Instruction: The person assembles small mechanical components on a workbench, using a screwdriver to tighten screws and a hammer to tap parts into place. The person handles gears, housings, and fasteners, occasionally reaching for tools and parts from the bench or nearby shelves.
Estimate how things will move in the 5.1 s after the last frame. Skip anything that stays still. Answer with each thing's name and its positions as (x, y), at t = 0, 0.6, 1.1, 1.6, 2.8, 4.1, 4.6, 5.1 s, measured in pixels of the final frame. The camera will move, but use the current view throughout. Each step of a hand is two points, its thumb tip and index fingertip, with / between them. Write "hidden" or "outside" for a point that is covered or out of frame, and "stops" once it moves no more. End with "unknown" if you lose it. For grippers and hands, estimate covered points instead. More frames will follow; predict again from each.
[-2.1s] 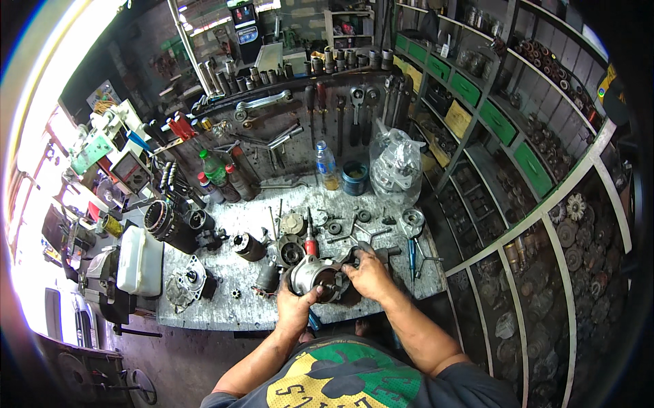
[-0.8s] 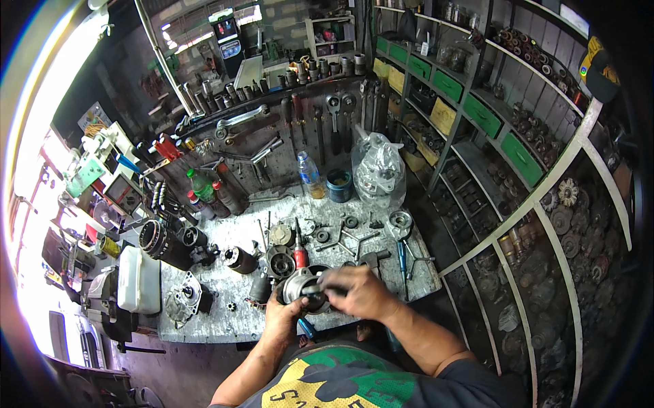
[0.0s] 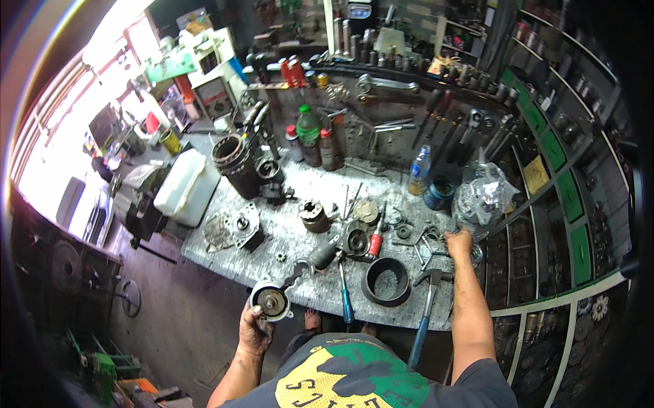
silver starter motor housing: (273, 298) (288, 294) (288, 282) (287, 281) (289, 282) (291, 285) (289, 278) (289, 279)
blue-handled claw hammer: (425, 314) (425, 314) (425, 314) (425, 314) (426, 328) (302, 285) (313, 294) (309, 288)
left hand: (259, 308)/(267, 288) (276, 319)/(278, 272) (270, 295)/(279, 276) (278, 298)/(276, 271) (285, 287)/(284, 271) (288, 287)/(287, 272) (293, 284)/(282, 261) (288, 285)/(287, 270)
right hand: (446, 232)/(456, 227) (317, 307)/(320, 274) (297, 306)/(308, 281) (300, 300)/(305, 277) (410, 331)/(416, 324) (297, 289)/(305, 285) (311, 303)/(322, 305) (297, 291)/(301, 286)

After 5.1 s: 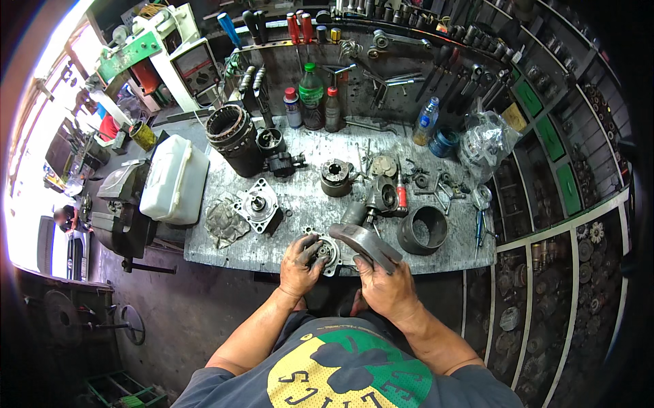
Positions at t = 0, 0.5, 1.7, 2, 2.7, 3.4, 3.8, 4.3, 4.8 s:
blue-handled claw hammer: (368, 254) (354, 257) (353, 263) (356, 261) (342, 248) (340, 247) (354, 241) (348, 246) (360, 244)
left hand: (325, 259)/(321, 243) (324, 261)/(321, 246) (325, 260)/(324, 241) (327, 260)/(325, 242) (333, 261)/(302, 226) stops
right hand: (357, 261)/(358, 254) (351, 268)/(355, 262) (348, 273)/(350, 264) (352, 268)/(354, 261) (337, 255)/(340, 247) (339, 257)/(339, 249) (343, 252)/(343, 242) (341, 259)/(345, 253) (348, 256)/(352, 253)

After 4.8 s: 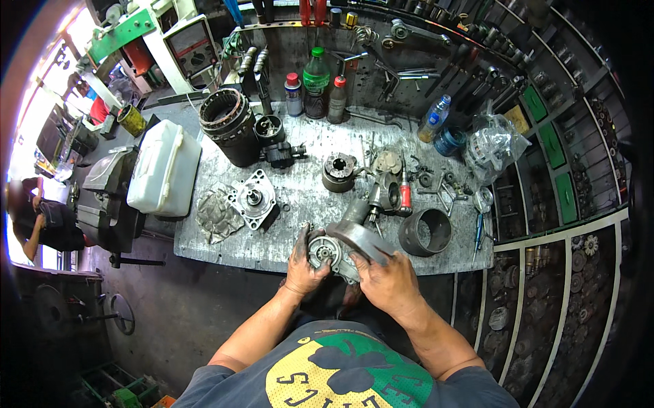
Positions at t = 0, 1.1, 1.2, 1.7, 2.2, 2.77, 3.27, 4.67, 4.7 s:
blue-handled claw hammer: (364, 247) (362, 259) (365, 255) (361, 261) (363, 261) (374, 260) (362, 265) (368, 260) (361, 260)
left hand: (328, 260)/(305, 224) (325, 261)/(307, 226) (324, 261)/(308, 226) (323, 261)/(321, 243) stops
right hand: (351, 260)/(356, 255) (352, 266)/(357, 263) (352, 267)/(357, 265) (355, 270)/(359, 263) (357, 270)/(362, 269) (362, 269)/(363, 265) (358, 273)/(360, 269) stops

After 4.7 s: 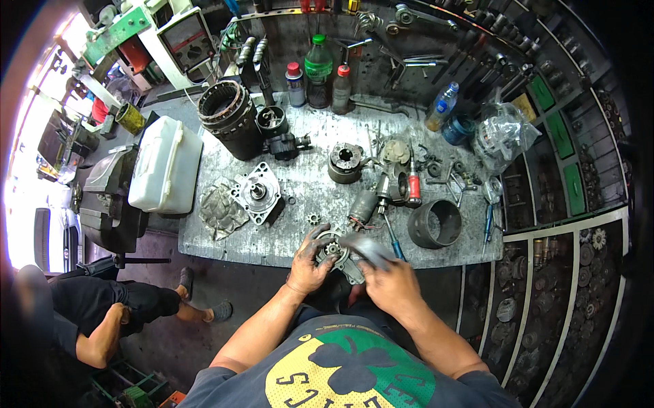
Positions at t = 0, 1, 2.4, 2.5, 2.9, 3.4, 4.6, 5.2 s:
silver starter motor housing: (336, 253) (326, 243) (335, 246) (336, 246) (330, 246) (328, 243) (334, 253) (332, 251)
blue-handled claw hammer: (370, 254) (472, 230) hidden hidden hidden (473, 256) stops
thin metal wire: hidden hidden hidden (378, 10) (419, 90) (357, 242) (342, 238) (340, 245)
left hand: (334, 258)/(330, 240) (326, 246)/(315, 233) (337, 265)/(333, 237) (337, 265)/(332, 237) (332, 256)/(327, 234) (327, 254)/(319, 237) (325, 256)/(335, 234) (325, 255)/(335, 235)
right hand: (362, 267)/(366, 263) (456, 236)/(463, 224) (379, 6)/(381, 3) (392, 3)/outside (439, 93)/(438, 95) (361, 247)/(363, 242) (344, 243)/(351, 238) (340, 247)/(345, 249)

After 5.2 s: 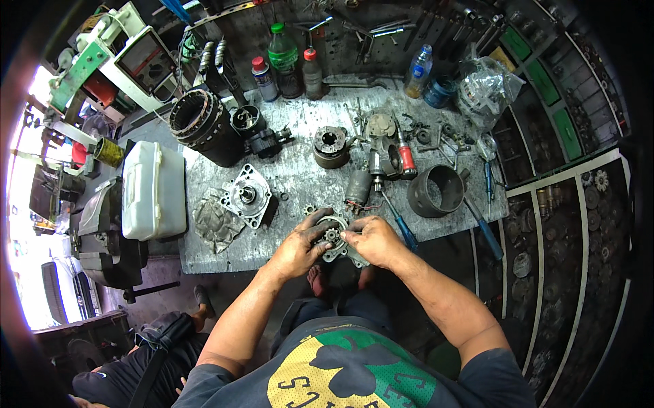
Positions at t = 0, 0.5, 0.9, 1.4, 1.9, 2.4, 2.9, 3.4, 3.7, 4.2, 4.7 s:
thin metal wire: (342, 233) hidden hidden hidden hidden hidden hidden (354, 226) (349, 223) hidden hidden
right hand: (342, 235)/(348, 235) (340, 234)/(344, 235) (340, 239)/(346, 239) (340, 236)/(342, 239) (339, 238)/(344, 239) (337, 241)/(341, 243) (341, 245)/(345, 246) (357, 230)/(359, 218) (353, 220)/(355, 218) (344, 219)/(349, 216) (345, 237)/(350, 232)

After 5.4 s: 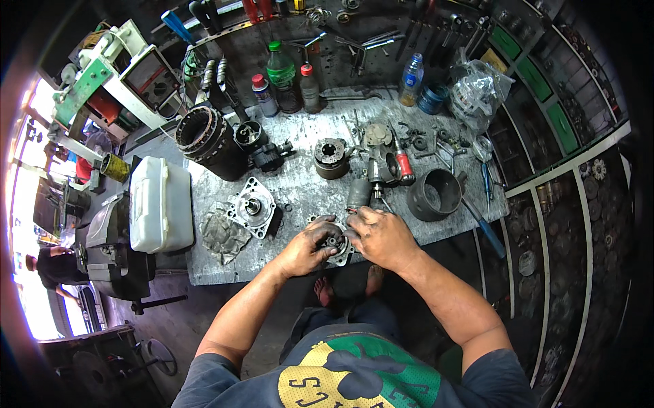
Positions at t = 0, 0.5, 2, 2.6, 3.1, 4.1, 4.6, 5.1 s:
blue-handled screwdriver: (386, 205) (398, 220) (373, 252) (373, 251) (369, 254) stops
right hand: (349, 239)/(351, 223) (400, 238)/(410, 222) (391, 259)/(380, 248) (390, 259)/(380, 247) (382, 262)/(370, 262) (379, 262)/(373, 263) (379, 253)/(376, 259) (382, 264)/(380, 247)

